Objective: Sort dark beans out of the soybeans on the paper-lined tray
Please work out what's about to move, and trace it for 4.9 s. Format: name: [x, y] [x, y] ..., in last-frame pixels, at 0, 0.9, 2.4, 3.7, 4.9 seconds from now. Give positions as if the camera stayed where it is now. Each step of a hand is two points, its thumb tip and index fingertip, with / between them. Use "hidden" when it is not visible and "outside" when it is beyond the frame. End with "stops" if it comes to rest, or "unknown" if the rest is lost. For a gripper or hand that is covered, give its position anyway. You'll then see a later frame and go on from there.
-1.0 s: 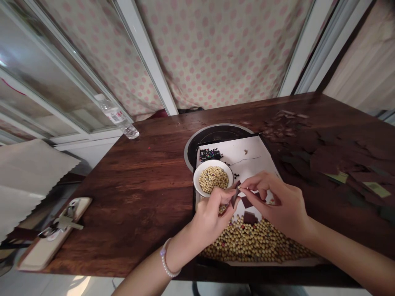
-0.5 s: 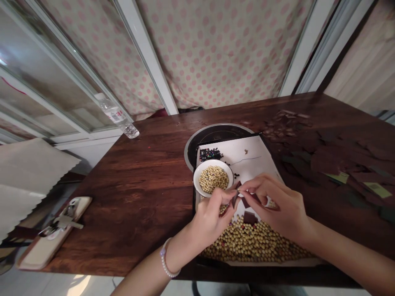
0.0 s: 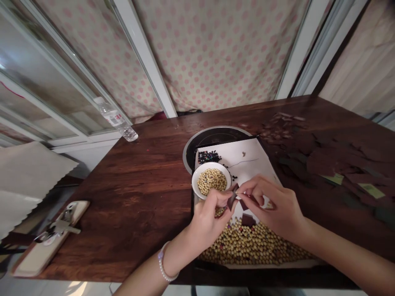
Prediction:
folded brown sandpaper piece: [233, 197] [206, 178] [224, 185] [232, 197] [233, 196]
left hand: [234, 208]/[231, 202] [211, 183]/[203, 180] [231, 194]/[220, 188] [236, 205]/[230, 199] [236, 206]/[231, 198]
right hand: [246, 197]/[262, 208] [234, 216]/[234, 224] [245, 216]/[265, 215] [243, 199]/[254, 201] [241, 203]/[254, 209]

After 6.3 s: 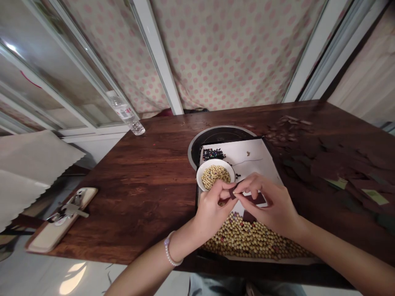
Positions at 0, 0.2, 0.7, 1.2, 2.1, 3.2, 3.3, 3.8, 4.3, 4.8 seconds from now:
folded brown sandpaper piece: [233, 192] [232, 186] [211, 170] [211, 170] [221, 174] [234, 188] stops
left hand: [238, 198]/[234, 191] [238, 193]/[230, 187] [216, 174]/[208, 173] [216, 174]/[211, 174] [226, 179]/[219, 177] [238, 194]/[234, 188] [238, 195]/[234, 189] [238, 194]/[234, 189] [236, 194]/[235, 191] [237, 196]/[236, 187]
right hand: [243, 198]/[256, 204] [246, 191]/[263, 193] [233, 207]/[235, 209] [234, 209]/[234, 212] [235, 210]/[231, 213] [243, 194]/[247, 199] stops

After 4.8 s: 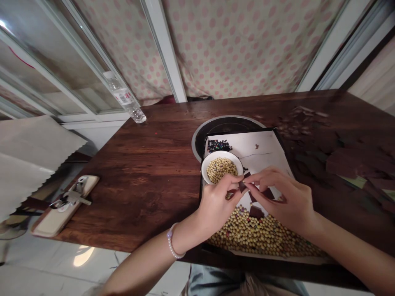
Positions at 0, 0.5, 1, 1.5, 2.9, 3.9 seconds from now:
right hand: [254, 186]/[259, 193] [252, 190]/[265, 199] [253, 190]/[268, 200] [253, 192]/[276, 207] [257, 188]/[280, 205] [252, 191]/[282, 206]

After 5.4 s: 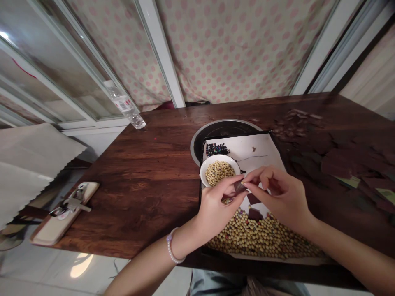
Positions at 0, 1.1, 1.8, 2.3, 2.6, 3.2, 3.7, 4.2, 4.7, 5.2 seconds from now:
folded brown sandpaper piece: [239, 186] [262, 212] [239, 175] [238, 177] [244, 190] [244, 189] [243, 188] [242, 190] [241, 191] [242, 187]
yellow soybean: [243, 182] [234, 167] hidden hidden hidden hidden hidden hidden hidden hidden
yellow soybean: hidden hidden hidden hidden [247, 188] [246, 188] [243, 191] [243, 188] [242, 188] [240, 192]
left hand: [246, 194]/[246, 178] [267, 228]/[266, 208] [242, 186]/[238, 170] [243, 187]/[237, 172] [251, 200]/[247, 185] [252, 201]/[246, 186] [246, 199]/[244, 184] [246, 200]/[244, 188] [245, 200]/[244, 189] [243, 198]/[243, 186]
right hand: [249, 186]/[267, 193] [240, 173]/[251, 177] [259, 200]/[258, 204] [257, 201]/[255, 204] [254, 188]/[250, 187] [252, 191]/[249, 188] [251, 193]/[245, 192] stops

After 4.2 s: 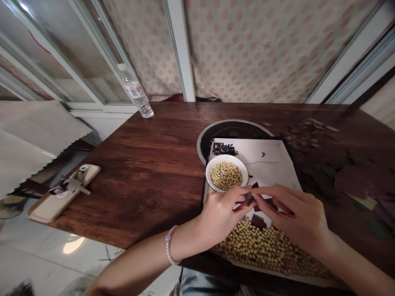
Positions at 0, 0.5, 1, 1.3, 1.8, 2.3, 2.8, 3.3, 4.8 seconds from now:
folded brown sandpaper piece: [251, 195] [250, 195] [251, 192] [250, 193] [251, 192] [251, 190] [235, 173] [229, 169] [242, 176]
left hand: [254, 206]/[253, 193] [253, 206]/[253, 194] [250, 203]/[252, 191] [252, 204]/[253, 192] [254, 203]/[252, 190] [257, 202]/[252, 188] [243, 181]/[235, 173] [234, 173]/[229, 170] [250, 183]/[244, 177]
right hand: [260, 199]/[253, 197] [259, 198]/[254, 197] [257, 199]/[252, 198] [258, 199]/[253, 198] [256, 197]/[252, 197] [259, 192]/[257, 193] [261, 181]/[262, 188] [247, 185]/[245, 180] [246, 240]/[243, 248]

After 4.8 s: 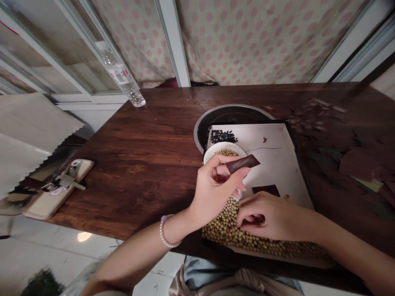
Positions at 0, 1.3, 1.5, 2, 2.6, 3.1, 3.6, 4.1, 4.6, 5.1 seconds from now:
folded brown sandpaper piece: [242, 164] [251, 176] [250, 176] [249, 178] [251, 178] stops
yellow soybean: hidden [254, 177] [254, 176] [253, 178] [252, 179] [252, 179] [250, 182] [251, 180] [254, 176] [246, 184]
left hand: [250, 170]/[244, 164] [255, 188]/[252, 175] [256, 187]/[251, 175] [252, 188]/[250, 177] [253, 189]/[252, 178] [252, 188]/[253, 178] [253, 189]/[253, 179] [251, 189]/[253, 178] stops
right hand: [246, 228]/[243, 235] [264, 181]/[258, 180] [264, 181]/[258, 179] [264, 183]/[257, 181] [261, 183]/[256, 183] [262, 184]/[254, 182] [261, 185]/[254, 185] [261, 186]/[254, 184] [260, 185]/[254, 184] [258, 188]/[251, 186]

